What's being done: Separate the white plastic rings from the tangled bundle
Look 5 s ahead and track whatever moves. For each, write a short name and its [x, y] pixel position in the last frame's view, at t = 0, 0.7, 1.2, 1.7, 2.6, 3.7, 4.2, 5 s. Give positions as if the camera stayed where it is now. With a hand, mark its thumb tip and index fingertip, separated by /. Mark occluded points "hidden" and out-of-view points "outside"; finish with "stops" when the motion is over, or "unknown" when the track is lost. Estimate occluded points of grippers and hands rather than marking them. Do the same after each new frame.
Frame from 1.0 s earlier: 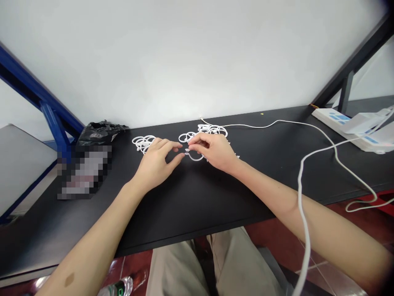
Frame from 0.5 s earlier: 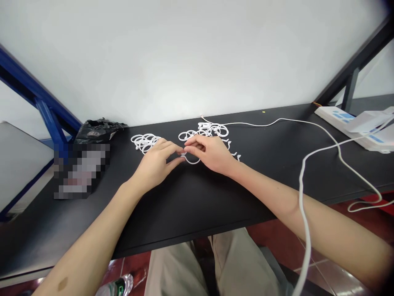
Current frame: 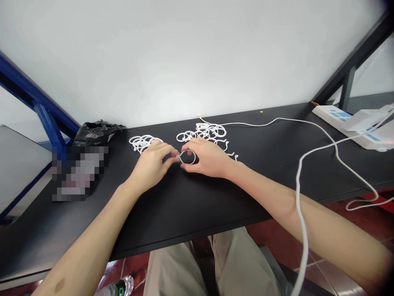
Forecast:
white plastic ring: [188, 157] [177, 148] [157, 145] hidden hidden hidden hidden hidden
white plastic ring: hidden hidden [205, 152] [205, 152] [187, 148] [193, 151] [169, 141] hidden
left hand: [178, 156]/[178, 158] [170, 149]/[169, 150] [151, 146]/[149, 145] [198, 161]/[200, 154] [180, 140]/[185, 142] [181, 147]/[186, 150] [162, 144]/[162, 145] [179, 146]/[181, 138]
right hand: [183, 166]/[183, 155] [183, 160]/[184, 144] [207, 117]/[202, 129] [217, 109]/[205, 126] [188, 152]/[180, 142] [189, 160]/[185, 152] [204, 145]/[214, 145] [198, 134]/[193, 130]

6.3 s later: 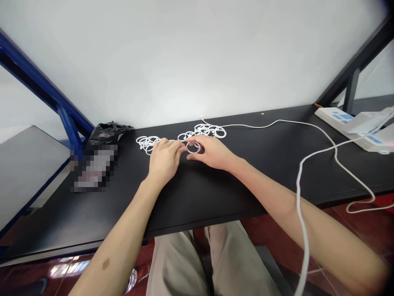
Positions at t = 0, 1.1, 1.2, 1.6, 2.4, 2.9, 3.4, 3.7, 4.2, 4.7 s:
white plastic ring: hidden [202, 148] [200, 148] [191, 146] [194, 150] [194, 151] [171, 143] hidden hidden hidden
white plastic ring: hidden hidden hidden hidden hidden hidden [199, 144] [188, 146] [188, 145] [175, 141]
left hand: [184, 146]/[184, 151] [198, 153]/[200, 154] [189, 147]/[191, 148] [186, 144]/[187, 136] [184, 147]/[187, 147] [183, 147]/[188, 150] [161, 144]/[160, 142] [181, 147]/[182, 143] [187, 150]/[187, 149] [180, 143]/[180, 144]
right hand: [188, 157]/[186, 143] [198, 126]/[197, 138] [191, 135]/[194, 143] [192, 139]/[193, 148] [187, 159]/[185, 147] [186, 159]/[185, 150] [202, 147]/[203, 149] [196, 148]/[193, 150] [195, 143]/[191, 143] [195, 141]/[194, 134]

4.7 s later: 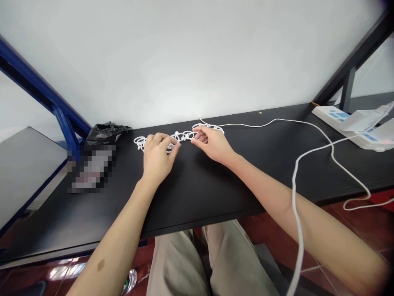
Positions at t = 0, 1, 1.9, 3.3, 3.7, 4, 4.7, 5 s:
white plastic ring: hidden [195, 141] [195, 144] [174, 139] hidden hidden hidden hidden
white plastic ring: hidden hidden hidden hidden [184, 140] [184, 139] [184, 145] [186, 148]
left hand: [178, 143]/[177, 144] [179, 148]/[180, 148] [195, 151]/[195, 150] [176, 144]/[177, 145] [171, 146]/[168, 142] [177, 146]/[176, 141] [188, 153]/[184, 141] [189, 155]/[186, 143]
right hand: [193, 140]/[192, 134] [205, 133]/[203, 134] [201, 135]/[197, 136] [190, 141]/[190, 138] [192, 145]/[189, 147] [192, 142]/[187, 141] [185, 145]/[183, 138] [186, 142]/[189, 144]

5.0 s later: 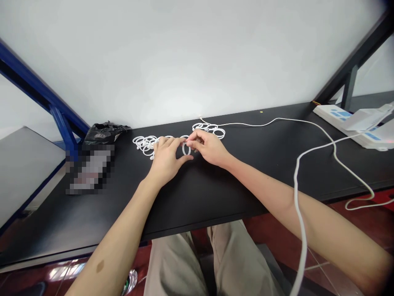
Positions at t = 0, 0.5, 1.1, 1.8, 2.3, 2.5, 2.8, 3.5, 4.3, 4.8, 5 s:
white plastic ring: [186, 148] [167, 140] hidden hidden hidden hidden hidden hidden hidden hidden hidden
white plastic ring: hidden [185, 140] [183, 145] [185, 147] [183, 145] [169, 141] hidden hidden hidden hidden hidden
white plastic ring: hidden hidden hidden hidden hidden hidden [202, 138] [186, 149] [182, 152] [172, 142] [167, 141]
white plastic ring: hidden hidden hidden hidden hidden hidden hidden [188, 143] [187, 143] [183, 144] [180, 144]
left hand: [190, 155]/[186, 143] [171, 145]/[165, 133] [185, 153]/[183, 137] [188, 153]/[185, 144] [186, 149]/[182, 139] [173, 145]/[167, 133] [173, 147]/[169, 136] [191, 151]/[190, 138] [186, 151]/[183, 141] [173, 139]/[169, 140] [168, 138]/[166, 139]
right hand: [186, 142]/[189, 144] [190, 144]/[189, 135] [191, 144]/[187, 142] [190, 142]/[183, 144] [191, 137]/[185, 134] [198, 133]/[198, 129] [202, 141]/[201, 139] [190, 135]/[183, 132] [194, 136]/[189, 139] [190, 140]/[187, 142] [187, 142]/[184, 143]

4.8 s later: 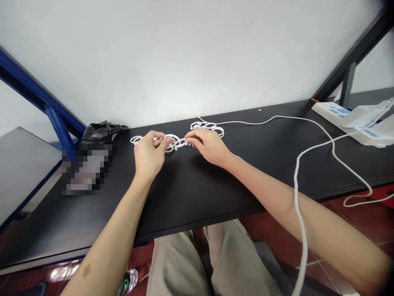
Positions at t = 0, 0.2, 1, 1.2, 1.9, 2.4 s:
white plastic ring: [171, 141] [165, 140] [150, 133] [159, 145] [167, 149] [178, 143]
white plastic ring: [181, 143] [178, 143] [179, 143] [178, 155] [167, 161] hidden
left hand: [171, 138]/[167, 139] [165, 137]/[164, 138] [153, 131]/[150, 132] [163, 135]/[160, 137] [172, 139]/[170, 138] [176, 138]/[178, 135]
right hand: [188, 138]/[185, 141] [185, 141]/[182, 142] [187, 139]/[184, 143] [184, 150]/[181, 152] [173, 156]/[173, 157] [180, 141]/[184, 145]

